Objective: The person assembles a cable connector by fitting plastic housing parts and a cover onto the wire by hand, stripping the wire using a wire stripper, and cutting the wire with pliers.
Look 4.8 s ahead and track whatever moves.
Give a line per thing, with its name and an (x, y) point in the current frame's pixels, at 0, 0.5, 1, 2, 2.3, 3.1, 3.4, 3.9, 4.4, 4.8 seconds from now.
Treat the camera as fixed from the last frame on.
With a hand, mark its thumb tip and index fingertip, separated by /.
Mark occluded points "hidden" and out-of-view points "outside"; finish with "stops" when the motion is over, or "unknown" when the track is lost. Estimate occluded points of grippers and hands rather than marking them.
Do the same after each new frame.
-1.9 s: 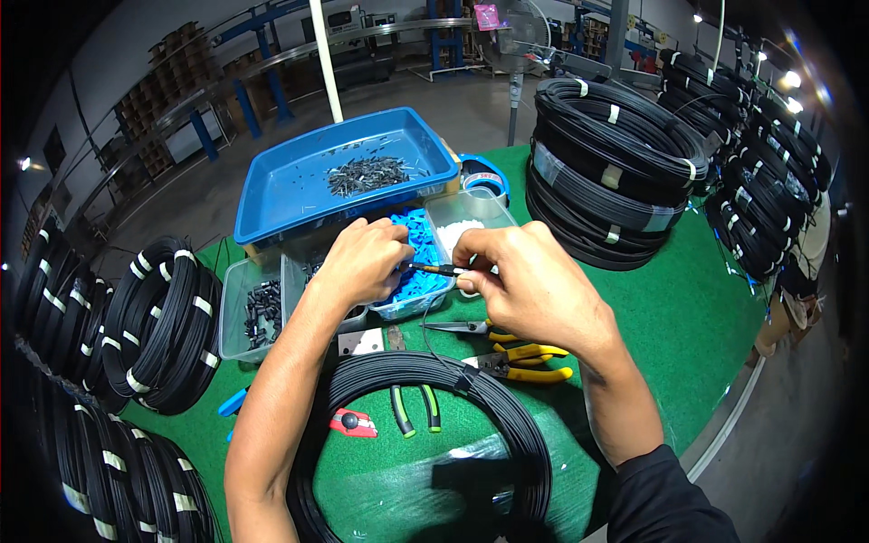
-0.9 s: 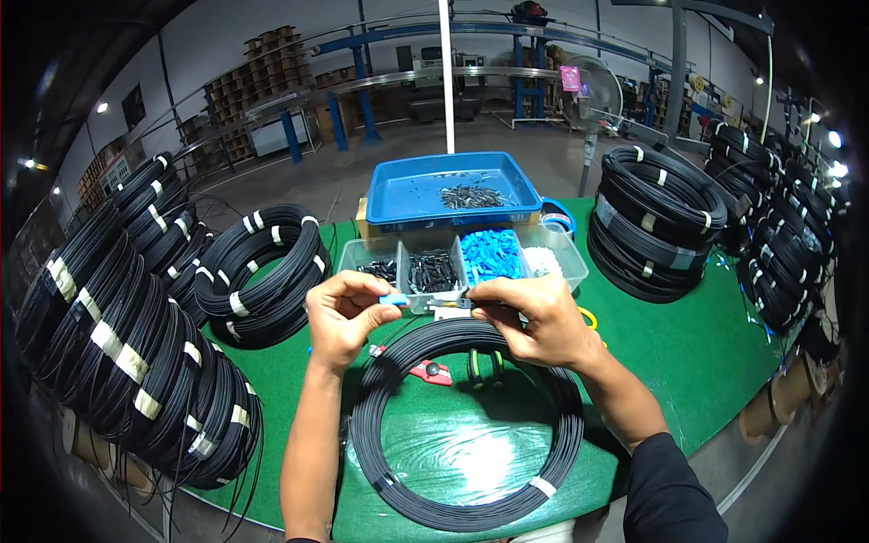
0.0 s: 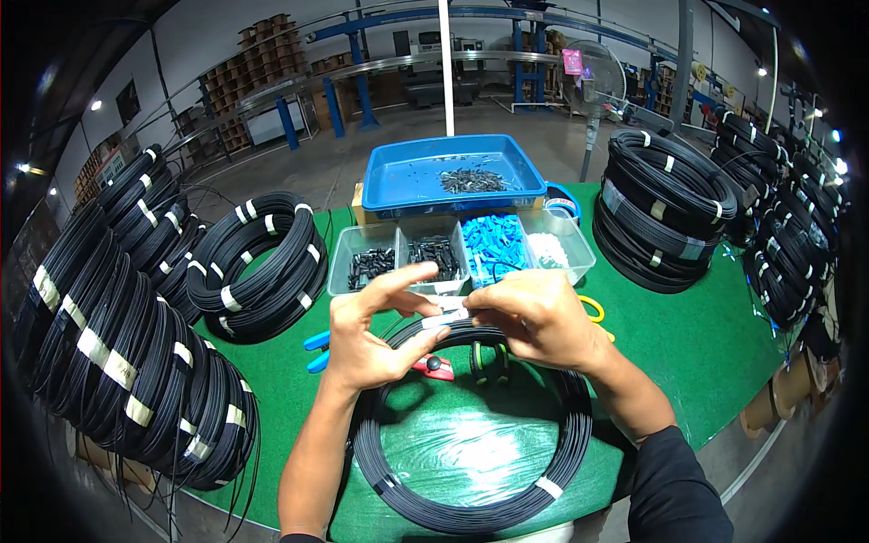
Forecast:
black connector body on cable end: (470, 314) (458, 321) (457, 322) (461, 325) (528, 257) (592, 258) (598, 250) stops
blue connector housing: (437, 320) (435, 329) (430, 328) (435, 327) (507, 257) (581, 253) (587, 245) (586, 242) stops
left hand: (444, 333)/(431, 272) (441, 337)/(420, 255) (439, 338)/(408, 241) (438, 339)/(404, 239) (422, 318)/(395, 238) (538, 270)/(544, 272) (543, 253)/(551, 254) (530, 251)/(540, 255) (539, 263)/(544, 256) (540, 266)/(541, 258)
right hand: (483, 321)/(476, 301) (497, 327)/(479, 311) (493, 324)/(476, 308) (480, 336)/(479, 311) (539, 271)/(541, 259) (607, 263)/(607, 261) (610, 257)/(611, 254) stops

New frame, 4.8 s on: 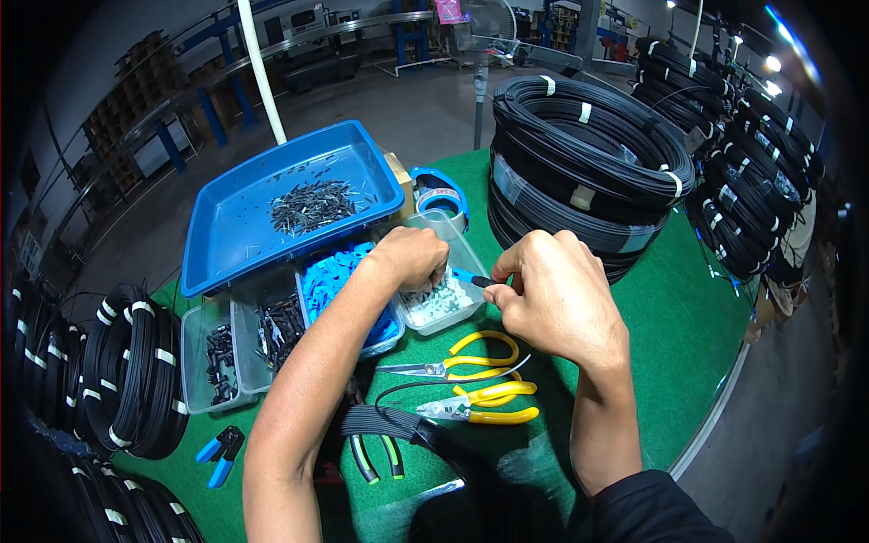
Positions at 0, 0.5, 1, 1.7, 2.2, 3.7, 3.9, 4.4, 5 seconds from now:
black connector body on cable end: (482, 281) (484, 269) (335, 428) (288, 474) (291, 486) (306, 486) (306, 489) (301, 476) (280, 453)
blue connector housing: (463, 276) (463, 261) (304, 440) (260, 475) (263, 488) (286, 487) (285, 492) (280, 480) (237, 470)
small white dust cap: hidden hidden (253, 399) (241, 455) (246, 477) (273, 487) (271, 489) (265, 479) hidden
left hand: (426, 286)/(425, 275) (418, 281)/(415, 271) (252, 406)/(234, 398) (232, 460)/(216, 445) (244, 484)/(225, 478) (255, 476)/(247, 481) (251, 479)/(251, 487) (252, 473)/(246, 479) (264, 483)/(188, 436)
right hand: (505, 291)/(509, 277) (501, 282)/(507, 271) (362, 440)/(352, 409) (317, 479)/(298, 470) (323, 496)/(307, 485) (338, 482)/(298, 489) (348, 480)/(301, 490) (349, 472)/(301, 478) (347, 453)/(312, 456)

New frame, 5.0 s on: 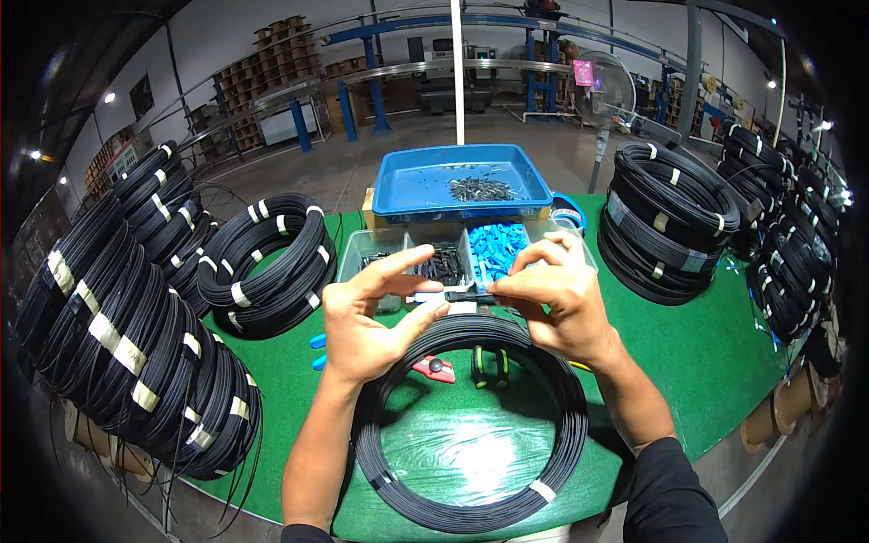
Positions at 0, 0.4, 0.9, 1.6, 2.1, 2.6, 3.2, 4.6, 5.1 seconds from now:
coil of black cable: (470, 422) (470, 422) (470, 422) (470, 422) (470, 422) (466, 412) (470, 400) (382, 385) (525, 417)
left hand: (445, 312)/(428, 248) (435, 308)/(416, 244) (436, 310)/(419, 246) (394, 315)/(404, 283) (437, 381)/(437, 351) (565, 488)/(547, 437) (585, 447)/(559, 386) (154, 541)/(147, 265) (417, 462)/(390, 325)
right hand: (510, 308)/(496, 295) (516, 303)/(501, 291) (516, 299)/(502, 286) (494, 298)/(479, 286) (436, 326)/(415, 320) (496, 306)/(472, 290) (551, 276)/(545, 266) (575, 375)/(566, 369) (647, 343)/(652, 300)

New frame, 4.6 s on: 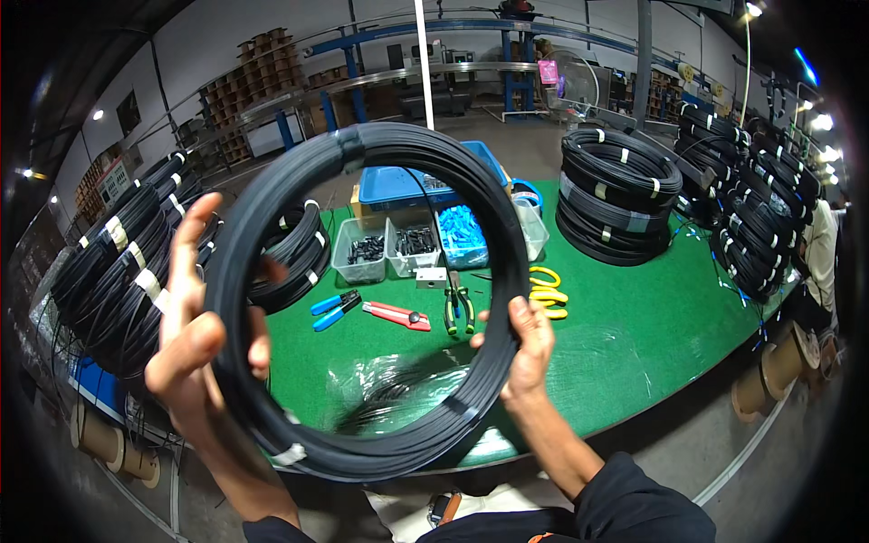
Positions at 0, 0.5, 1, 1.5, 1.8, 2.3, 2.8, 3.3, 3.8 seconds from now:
coil of black cable: (367, 301) (480, 337) (450, 358) (441, 373) (442, 378) (446, 383) (448, 378) stops
left hand: (216, 322)/(223, 204) (391, 353)/(372, 260) (366, 372)/(359, 318) (359, 381)/(353, 331) (362, 384)/(356, 338) (366, 386)/(354, 341) (373, 395)/(354, 343) (375, 405)/(345, 355) (347, 297)/(346, 279)
right hand: (516, 301)/(513, 302) (572, 271)/(575, 240) (492, 276)/(500, 251) (465, 295)/(475, 270) (466, 304)/(477, 278) (523, 285)/(524, 270) (545, 257)/(550, 248) (512, 213)/(510, 202) (433, 200)/(432, 195)

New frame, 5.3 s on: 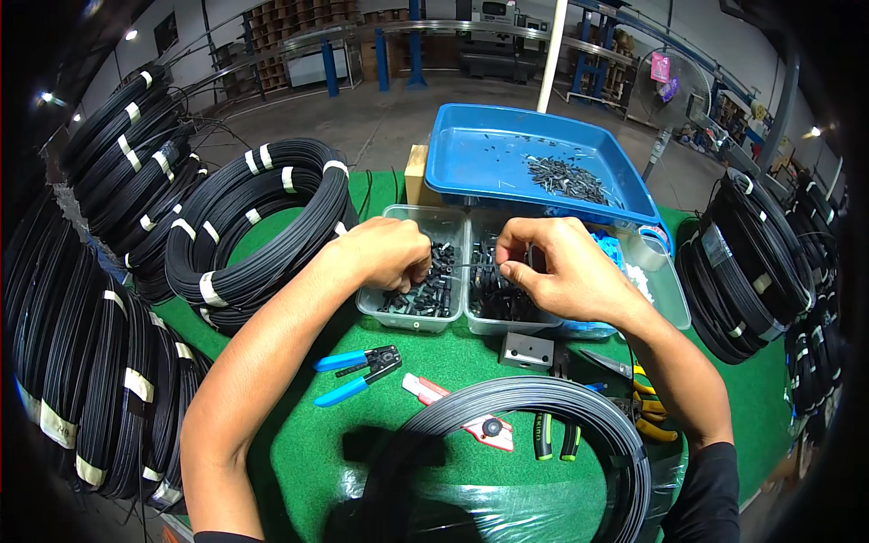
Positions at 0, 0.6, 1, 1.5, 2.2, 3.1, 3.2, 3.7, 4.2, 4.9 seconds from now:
small black connector boot: hidden hidden (436, 263) (521, 319) hidden hidden hidden hidden hidden (475, 270)
left hand: (398, 286)/(412, 278) (409, 290)/(417, 279) (427, 267)/(433, 251) (508, 331)/(509, 297) (394, 275)/(410, 263) (407, 260)/(422, 253) (417, 266)/(437, 258) (408, 267)/(420, 265) (405, 269)/(415, 262) (465, 286)/(464, 263)
right hand: (509, 267)/(510, 262) (507, 270)/(510, 269) (547, 286)/(546, 284) (641, 348)/(640, 336) (550, 283)/(550, 272) (535, 262)/(534, 257) (527, 271)/(529, 268) (517, 278)/(518, 276) (507, 280)/(506, 275) (588, 285)/(589, 284)

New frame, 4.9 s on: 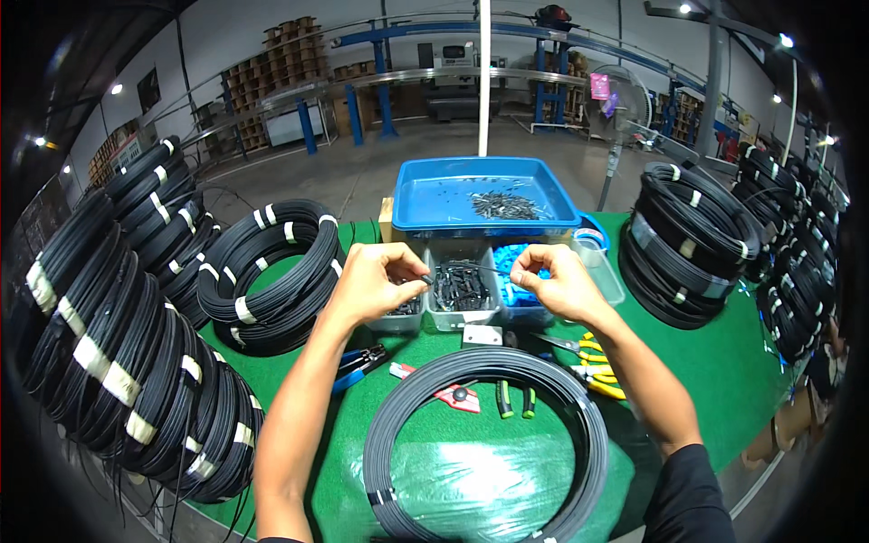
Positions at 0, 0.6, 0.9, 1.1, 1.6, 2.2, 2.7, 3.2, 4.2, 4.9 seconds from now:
small black connector boot: (426, 280) (434, 318) (457, 317) (462, 318) (461, 311) (490, 344) (506, 348) hidden hidden hidden
left hand: (421, 291)/(418, 276) (436, 326)/(425, 307) (455, 334)/(445, 306) (461, 335)/(453, 307) (459, 325)/(450, 304) (491, 357)/(487, 330) (496, 363)/(491, 340) (386, 300)/(393, 297) (542, 380)/(545, 391) (479, 425)/(479, 425)
right hand: (511, 278)/(515, 278) (552, 315)/(553, 308) (549, 327)/(550, 317) (544, 330)/(547, 322) (542, 335)/(543, 326) (534, 348)/(534, 337) (521, 354)/(521, 339) (596, 347)/(586, 341) (602, 344)/(602, 321) (382, 357)/(355, 331)

